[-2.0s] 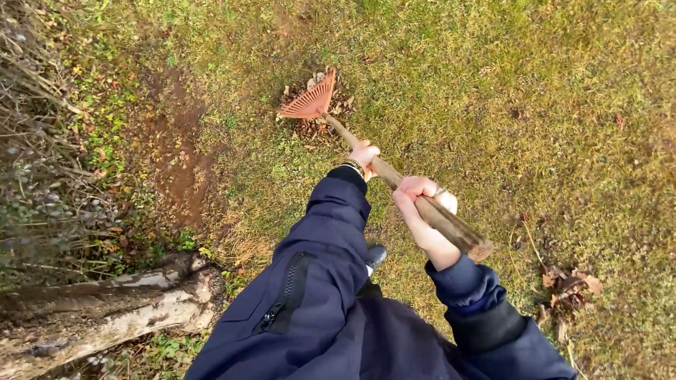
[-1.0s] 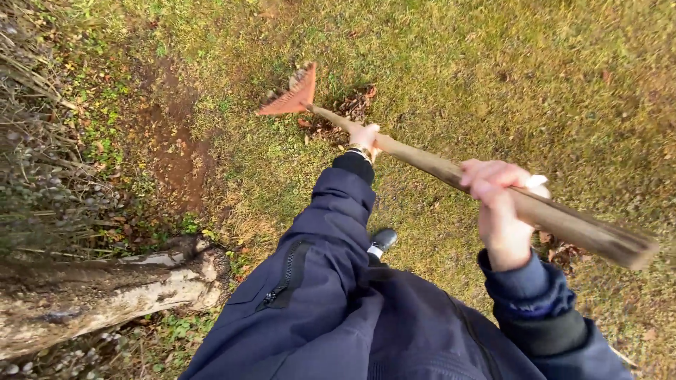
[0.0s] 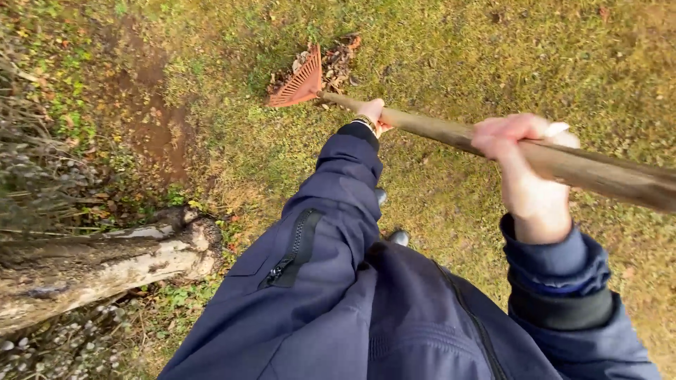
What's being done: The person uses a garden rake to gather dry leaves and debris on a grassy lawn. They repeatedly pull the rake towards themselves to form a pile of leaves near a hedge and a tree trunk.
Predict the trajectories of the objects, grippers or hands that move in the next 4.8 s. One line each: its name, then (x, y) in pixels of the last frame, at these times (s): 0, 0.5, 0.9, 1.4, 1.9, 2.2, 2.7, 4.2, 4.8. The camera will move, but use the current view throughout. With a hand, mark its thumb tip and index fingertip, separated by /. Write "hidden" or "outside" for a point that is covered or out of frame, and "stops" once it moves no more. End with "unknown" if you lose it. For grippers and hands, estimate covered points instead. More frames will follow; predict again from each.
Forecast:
orange rake with wooden handle: (395, 118) (424, 102) (374, 69) (368, 84) (377, 108) (408, 174) (465, 232) (475, 244) (499, 269)
pile of dry brown leaves: (332, 70) (322, 75) (334, 67) (334, 67) (334, 67) (329, 82) (367, 122) (424, 208) (399, 169)
left hand: (369, 107)/(364, 108) (412, 86)/(380, 87) (373, 53)/(360, 57) (371, 56)/(358, 55) (380, 88)/(362, 91) (406, 140)/(391, 141) (445, 179)/(437, 178) (461, 204)/(451, 196) (472, 208)/(460, 212)
right hand: (478, 133)/(488, 151) (596, 149)/(606, 171) (404, 97)/(413, 103) (397, 68)/(378, 77) (415, 139)/(402, 143) (464, 236)/(449, 237) (559, 360)/outside (537, 325)/(521, 327) outside

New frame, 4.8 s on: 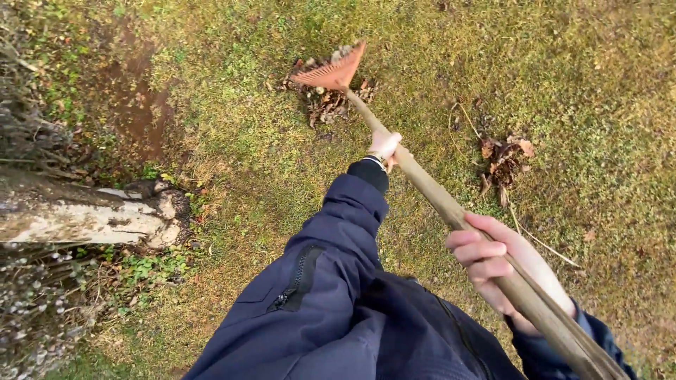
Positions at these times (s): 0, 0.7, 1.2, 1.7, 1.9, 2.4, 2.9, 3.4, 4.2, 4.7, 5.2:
orange rake with wooden handle: (404, 158) (345, 135) (401, 172) (365, 152) (316, 145) (303, 147) (387, 160) (415, 162) (384, 127) (421, 174) (481, 217)
pile of dry brown leaves: (330, 97) (341, 98) (341, 98) (341, 98) (341, 98) (341, 98) (341, 98) (341, 98) (341, 98) (341, 89) (387, 128)
left hand: (401, 137)/(392, 144) (339, 132)/(335, 128) (378, 155)/(375, 153) (355, 137)/(341, 140) (312, 136)/(302, 139) (300, 140)/(296, 149) (375, 150)/(370, 156) (393, 141)/(366, 145) (375, 116)/(365, 116) (404, 153)/(394, 152) (452, 180)/(444, 184)
right hand: (471, 216)/(478, 233) (372, 133)/(361, 138) (462, 200)/(462, 208) (442, 178)/(456, 189) (371, 150)/(377, 157) (344, 133)/(340, 138) (484, 157)/(484, 162) (517, 198)/(530, 205) (412, 125)/(414, 129) (477, 200)/(477, 206) (599, 313)/(616, 337)

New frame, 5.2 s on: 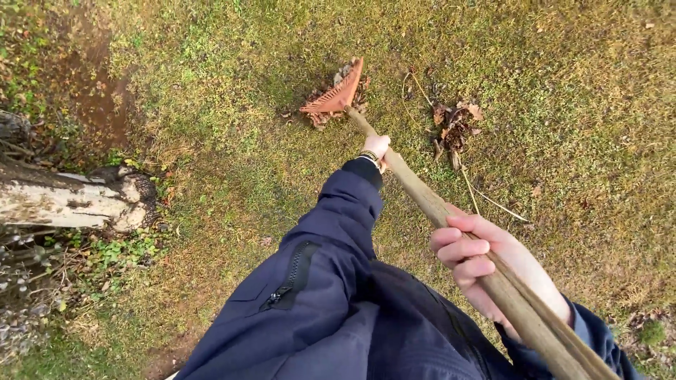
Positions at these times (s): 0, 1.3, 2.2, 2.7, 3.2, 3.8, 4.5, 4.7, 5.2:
orange rake with wooden handle: (394, 161) (413, 183) (397, 146) (508, 140) (584, 133) (494, 87) (484, 106) (529, 116) (620, 130)
pile of dry brown leaves: (336, 99) (351, 107) (353, 92) (384, 86) (433, 85) (406, 75) (406, 75) (412, 79) (470, 106)
left hand: (385, 139)/(382, 145) (399, 164)/(384, 156) (370, 146)/(358, 147) (467, 136)/(452, 145) (510, 133)/(465, 138) (466, 82)/(430, 95) (457, 103)/(440, 112) (489, 110)/(474, 121) (541, 121)/(522, 128)
right hand: (450, 213)/(458, 229) (500, 244)/(472, 234) (478, 129)/(453, 138) (659, 125)/(627, 135) outside (559, 64)/(540, 72) (545, 84)/(547, 90) (609, 94)/(606, 102) outside

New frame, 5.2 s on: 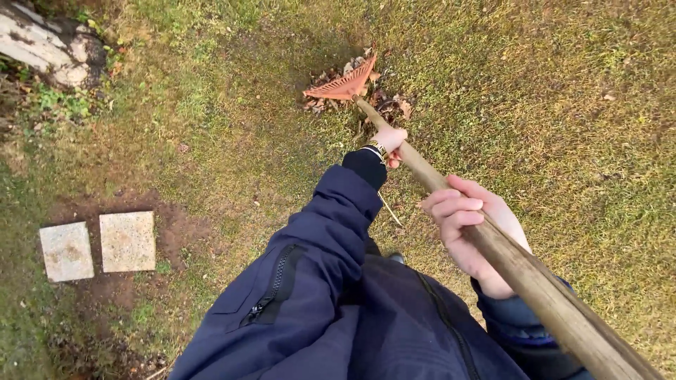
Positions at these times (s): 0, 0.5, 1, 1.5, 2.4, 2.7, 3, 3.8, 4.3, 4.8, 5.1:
orange rake with wooden handle: (409, 155) (407, 96) (400, 82) (412, 131) (379, 172) (352, 145) (353, 144) (444, 212) (456, 225) (431, 214) (452, 217)
pile of dry brown leaves: (342, 91) (350, 69) (350, 69) (355, 74) (348, 112) (358, 102) (358, 102) (389, 129) (399, 146) (404, 143) (404, 143)
long curved thin twig: hidden hidden hidden hidden (354, 89) (320, 72) (320, 72) (407, 110) (437, 157) (407, 165) (438, 158)
left hand: (402, 133)/(392, 135) (407, 80)/(393, 76) (406, 77)/(395, 73) (412, 119)/(404, 125) (385, 147)/(376, 137) (357, 128)/(349, 127) (356, 132)/(350, 134) (433, 187)/(425, 191) (435, 184)/(426, 184) (407, 175)/(383, 170) (429, 183)/(409, 180)
right hand: (451, 179)/(445, 187) (429, 92)/(424, 99) (414, 67)/(411, 75) (431, 140)/(412, 138) (403, 224)/(398, 229) (366, 161)/(361, 165) (365, 151)/(357, 152) (499, 253)/(490, 254) (537, 303)/(519, 301) (516, 281)/(474, 262) (546, 281)/(502, 263)

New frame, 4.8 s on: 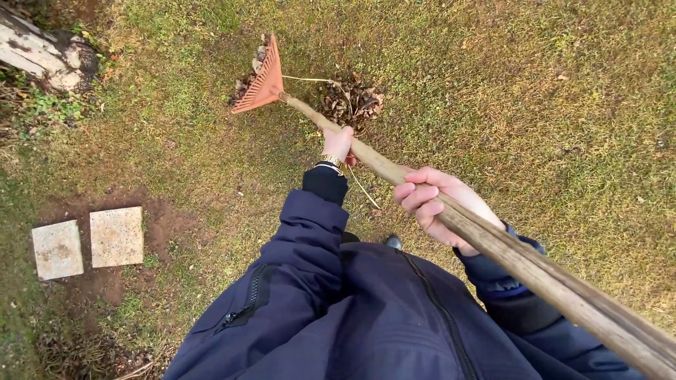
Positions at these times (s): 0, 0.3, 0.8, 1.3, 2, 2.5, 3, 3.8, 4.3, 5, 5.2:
orange rake with wooden handle: (365, 154) (383, 155) (396, 172) (346, 173) (417, 159) (315, 157) (302, 150) (444, 29) (400, 35) (348, 65) (370, 26)
pile of dry brown leaves: (351, 102) (351, 102) (343, 108) (331, 110) (337, 109) (331, 94) (331, 94) (362, 64) (341, 94) stops
long curved thin twig: (312, 79) (323, 53) (323, 41) stops
pale forked twig: (362, 189) (362, 189) (362, 189) (362, 189) (362, 189) (362, 189) (362, 189) (364, 150) (363, 138) stops
left hand: (353, 130)/(336, 132) (372, 136)/(359, 140) (387, 153)/(377, 154) (341, 157)/(327, 159) (402, 153)/(382, 152) (308, 150)/(299, 162) (297, 146)/(289, 165) (409, 51)/(415, 61) (376, 52)/(363, 68) (334, 83)/(330, 92) (349, 46)/(348, 70)
right hand: (413, 180)/(387, 176) (435, 175)/(408, 173) (437, 196)/(420, 194) (363, 172)/(352, 175) (484, 169)/(485, 168) (346, 134)/(334, 142) (310, 117)/(308, 125) outside outside (354, 16)/(356, 25) outside

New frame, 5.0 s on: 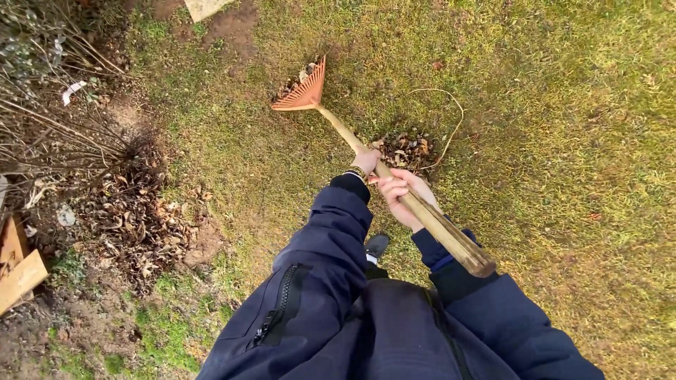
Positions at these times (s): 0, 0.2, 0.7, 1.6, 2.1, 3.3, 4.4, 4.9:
orange rake with wooden handle: (380, 169) (420, 180) (516, 238) (383, 238) (438, 227) (537, 204) (436, 340) outside
pile of dry brown leaves: (406, 151) (406, 151) (406, 163) (404, 166) (404, 166) (404, 166) (404, 166) outside
long curved thin twig: (461, 108) (461, 108) (518, 163) (512, 147) (512, 147) (512, 147) (512, 147) (475, 275)
left hand: (379, 154)/(374, 151) (414, 158)/(400, 162) (486, 203)/(473, 202) (370, 220)/(360, 221) (412, 209)/(410, 214) (637, 286)/(590, 237) outside outside
right hand: (394, 171)/(387, 174) (443, 186)/(432, 188) (635, 311)/(620, 310) (404, 243)/(389, 243) (500, 242)/(473, 240) (553, 202)/(545, 210) (418, 295)/(423, 310) (346, 370)/(355, 368)

